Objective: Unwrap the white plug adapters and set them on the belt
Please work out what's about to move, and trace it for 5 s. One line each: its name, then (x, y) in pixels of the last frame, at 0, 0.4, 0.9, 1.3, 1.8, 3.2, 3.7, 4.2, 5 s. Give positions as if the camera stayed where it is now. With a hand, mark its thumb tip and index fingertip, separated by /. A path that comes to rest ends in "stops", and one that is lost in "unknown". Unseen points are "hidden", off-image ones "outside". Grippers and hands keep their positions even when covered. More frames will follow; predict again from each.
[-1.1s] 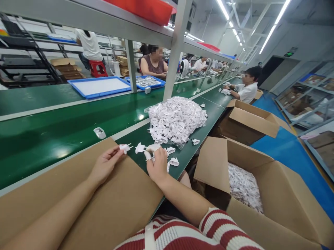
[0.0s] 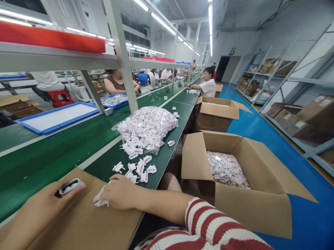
white adapter housing: (72, 187) (73, 218) (49, 240) (40, 246) outside hidden hidden outside hidden
white adapter housing: hidden hidden hidden hidden hidden (107, 138) (107, 138) (107, 138) (89, 150)
white two-pin plug insert: hidden (103, 194) (99, 201) (94, 206) (97, 205) hidden hidden hidden hidden
left hand: (81, 183)/(73, 186) (100, 204)/(103, 196) (101, 209)/(106, 198) (101, 209)/(105, 198) (100, 210)/(104, 196) unknown
right hand: (108, 197)/(102, 199) (99, 195)/(104, 184) (97, 200)/(98, 194) (108, 199)/(92, 201) (111, 201)/(97, 204) unknown

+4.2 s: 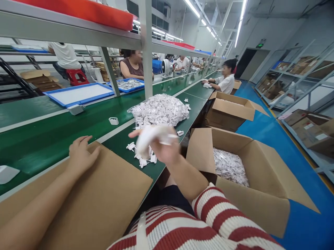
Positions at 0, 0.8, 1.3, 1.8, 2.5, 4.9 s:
white adapter housing: (113, 121) (107, 124) (103, 156) (88, 184) (85, 185) (40, 149)
white two-pin plug insert: hidden hidden (129, 151) (117, 165) (113, 173) (31, 147)
left hand: (101, 145)/(92, 137) (110, 127)/(106, 119) (116, 156)/(112, 154) (118, 174)/(119, 167) (117, 175)/(118, 168) unknown
right hand: (134, 135)/(129, 140) (129, 151)/(126, 146) (130, 150)/(126, 147) (117, 167)/(118, 161) (120, 170)/(112, 170) (131, 166)/(132, 157)

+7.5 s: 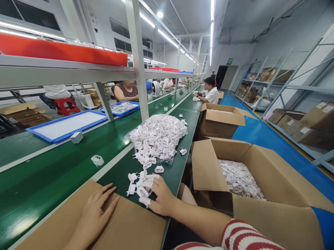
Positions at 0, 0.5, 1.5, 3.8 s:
white adapter housing: (98, 160) (98, 160) (98, 160) (124, 214)
left hand: (116, 197)/(117, 189) (116, 197)/(116, 189) (116, 196)/(116, 189) (128, 211)/(126, 208)
right hand: (140, 202)/(139, 188) (143, 199)/(142, 183) (142, 202)/(141, 188) (149, 201)/(147, 198)

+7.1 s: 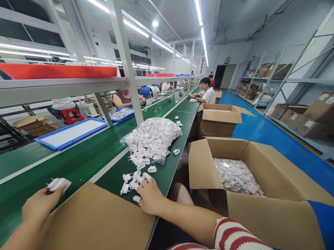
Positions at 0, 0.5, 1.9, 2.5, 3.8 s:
white adapter housing: (60, 185) hidden outside hidden hidden
white adapter housing: hidden hidden (95, 162) (95, 162) (88, 232)
white two-pin plug insert: (53, 185) hidden outside hidden hidden
white two-pin plug insert: hidden hidden (135, 198) (131, 203) (136, 206)
right hand: (135, 199)/(135, 190) (135, 199)/(135, 187) (144, 197)/(137, 188) (137, 208)/(127, 202) (132, 211)/(133, 201)

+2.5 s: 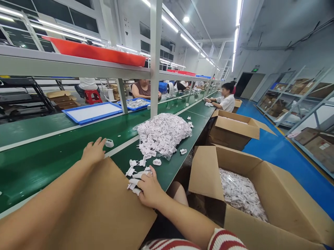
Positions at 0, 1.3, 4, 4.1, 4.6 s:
white adapter housing: (109, 143) (97, 199) (59, 163) hidden hidden
white two-pin plug insert: (133, 185) (138, 190) hidden hidden hidden
left hand: (105, 148)/(105, 140) (124, 191)/(127, 180) (113, 161)/(109, 144) (121, 169)/(118, 151) (127, 174)/(130, 171)
right hand: (137, 191)/(129, 183) (134, 193)/(136, 184) (138, 181)/(138, 173) (139, 181)/(137, 172) (139, 180)/(134, 173)

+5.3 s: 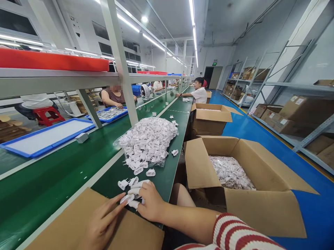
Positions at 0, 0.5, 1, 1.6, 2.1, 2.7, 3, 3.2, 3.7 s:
white two-pin plug insert: (127, 199) (129, 200) (126, 205) (129, 207) (134, 205) (130, 206) stops
left hand: (116, 212)/(127, 202) (122, 209)/(125, 202) (123, 204)/(123, 209) (126, 209)/(127, 206) (126, 207)/(126, 200) (126, 209)/(126, 201) (127, 209)/(127, 201) (126, 210)/(127, 202) (127, 211)/(128, 209)
right hand: (132, 205)/(128, 196) (136, 201)/(129, 196) (131, 205)/(126, 202) (133, 204)/(127, 201) (129, 205)/(129, 204) (133, 202)/(127, 203) (131, 203)/(126, 204) (129, 207)/(126, 206) (131, 205)/(124, 206)

